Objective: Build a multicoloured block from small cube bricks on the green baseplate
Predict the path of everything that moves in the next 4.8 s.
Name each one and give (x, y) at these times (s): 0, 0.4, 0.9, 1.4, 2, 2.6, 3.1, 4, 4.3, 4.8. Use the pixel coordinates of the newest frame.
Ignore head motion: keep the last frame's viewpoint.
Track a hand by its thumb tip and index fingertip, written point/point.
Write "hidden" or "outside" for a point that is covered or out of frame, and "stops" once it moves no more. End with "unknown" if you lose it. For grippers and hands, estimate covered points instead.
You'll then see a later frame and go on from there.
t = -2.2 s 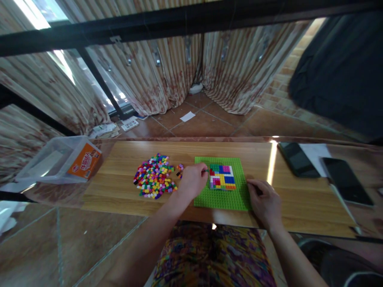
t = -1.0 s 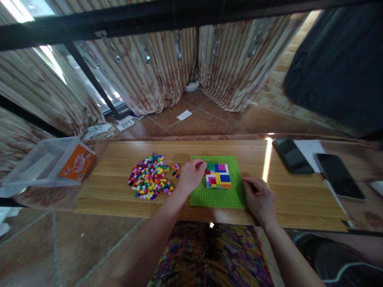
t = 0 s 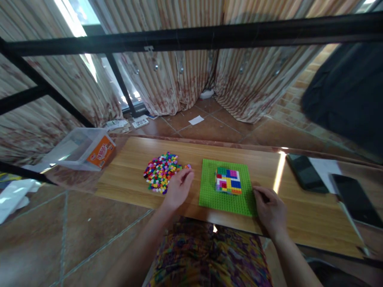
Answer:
small white brick: hidden hidden hidden hidden hidden hidden (172, 182) (188, 189) (194, 193) (186, 183)
left hand: (193, 174)/(196, 173) (167, 200)/(169, 195) (162, 196)/(158, 186) (166, 190)/(166, 180) (171, 190)/(169, 180) (169, 187)/(168, 180) (172, 186)/(170, 179) (172, 182)/(172, 178) (171, 185)/(175, 181) (168, 189)/(171, 180)
right hand: (255, 191)/(253, 189) (219, 195)/(216, 190) (181, 191)/(180, 184) (187, 183)/(183, 182) (182, 187)/(178, 184) (179, 188)/(176, 185) (174, 184)/(171, 184) (189, 188)/(186, 186) (194, 194)/(191, 193) (189, 184)/(184, 182)

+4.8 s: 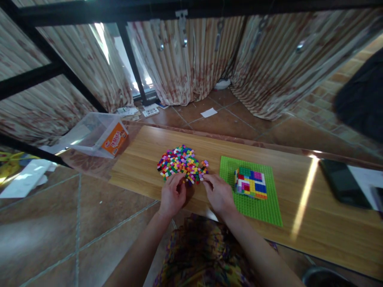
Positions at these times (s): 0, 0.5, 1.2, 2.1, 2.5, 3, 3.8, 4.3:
small light purple brick: hidden (200, 176) (208, 177) (255, 169) (255, 170) (254, 169) hidden hidden
right hand: (206, 181)/(200, 178) (200, 178)/(196, 176) (210, 180)/(204, 173) (253, 173)/(248, 169) (255, 172)/(248, 167) (255, 170)/(247, 162) (218, 162)/(211, 161) (205, 164)/(202, 164)

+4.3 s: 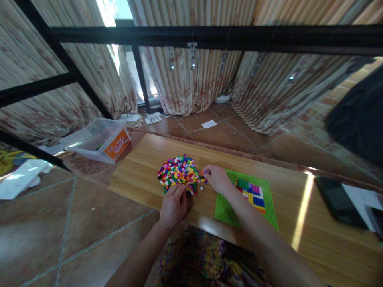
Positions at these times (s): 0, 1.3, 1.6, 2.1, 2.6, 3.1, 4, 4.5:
small light purple brick: (204, 174) (251, 183) (251, 183) (251, 183) (250, 183) (249, 189) stops
right hand: (205, 174)/(202, 175) (255, 182)/(249, 182) (254, 180)/(249, 184) (253, 181)/(249, 183) (250, 182)/(245, 184) (254, 167)/(249, 169) (193, 169)/(190, 169) (182, 170)/(181, 170)

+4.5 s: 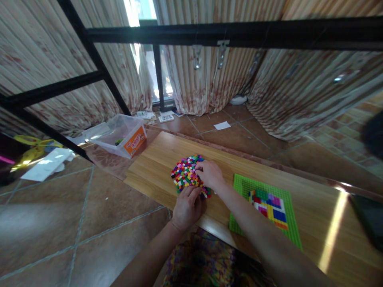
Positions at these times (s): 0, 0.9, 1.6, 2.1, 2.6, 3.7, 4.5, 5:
small light purple brick: hidden hidden hidden hidden (204, 177) (274, 194) (271, 194) (271, 194)
right hand: (196, 170)/(195, 171) (202, 176)/(201, 177) (204, 177)/(198, 177) (205, 177)/(200, 177) (206, 179)/(202, 179) (279, 194)/(271, 192) (278, 195)/(269, 193) (274, 195)/(266, 195)

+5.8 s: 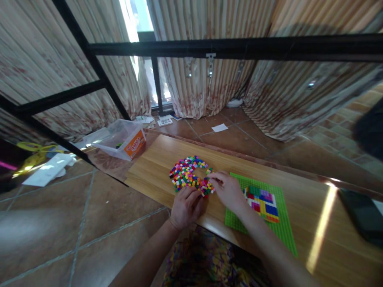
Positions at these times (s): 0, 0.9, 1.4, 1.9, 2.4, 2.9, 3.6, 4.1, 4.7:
small light purple brick: hidden hidden (195, 168) (200, 188) (199, 194) (207, 192) (292, 203) (270, 191) (268, 193)
left hand: (202, 200)/(204, 195) (202, 202)/(203, 204) (202, 201)/(203, 203) (197, 195)/(199, 193) (198, 197)/(199, 203) (199, 197)/(198, 203) (202, 196)/(201, 198) stops
right hand: (211, 179)/(206, 179) (196, 169)/(195, 169) (197, 170)/(194, 170) (202, 188)/(198, 187) (201, 196)/(195, 194) (208, 194)/(202, 190) (291, 207)/(286, 202) (273, 193)/(267, 190) (270, 193)/(264, 191)

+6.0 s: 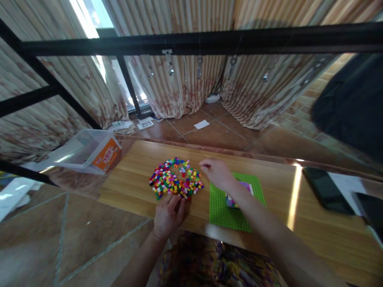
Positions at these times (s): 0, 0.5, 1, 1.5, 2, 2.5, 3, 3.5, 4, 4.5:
small light purple brick: hidden (187, 165) (212, 189) (250, 187) (243, 185) (243, 184) (248, 185) hidden hidden hidden
left hand: (183, 201)/(183, 204) (183, 201)/(183, 204) (184, 201)/(183, 203) (184, 200)/(183, 202) (185, 201)/(183, 202) (184, 200)/(183, 201) (185, 200)/(183, 203) (184, 203)/(184, 206) (186, 210)/(185, 215) (190, 216)/(183, 223)
right hand: (202, 167)/(198, 168) (187, 167)/(188, 168) (213, 193)/(209, 189) (251, 190)/(246, 186) (245, 187)/(239, 189) (245, 187)/(237, 189) (264, 185)/(260, 183) (213, 194)/(209, 194) (191, 175)/(188, 176) (196, 176)/(191, 175)

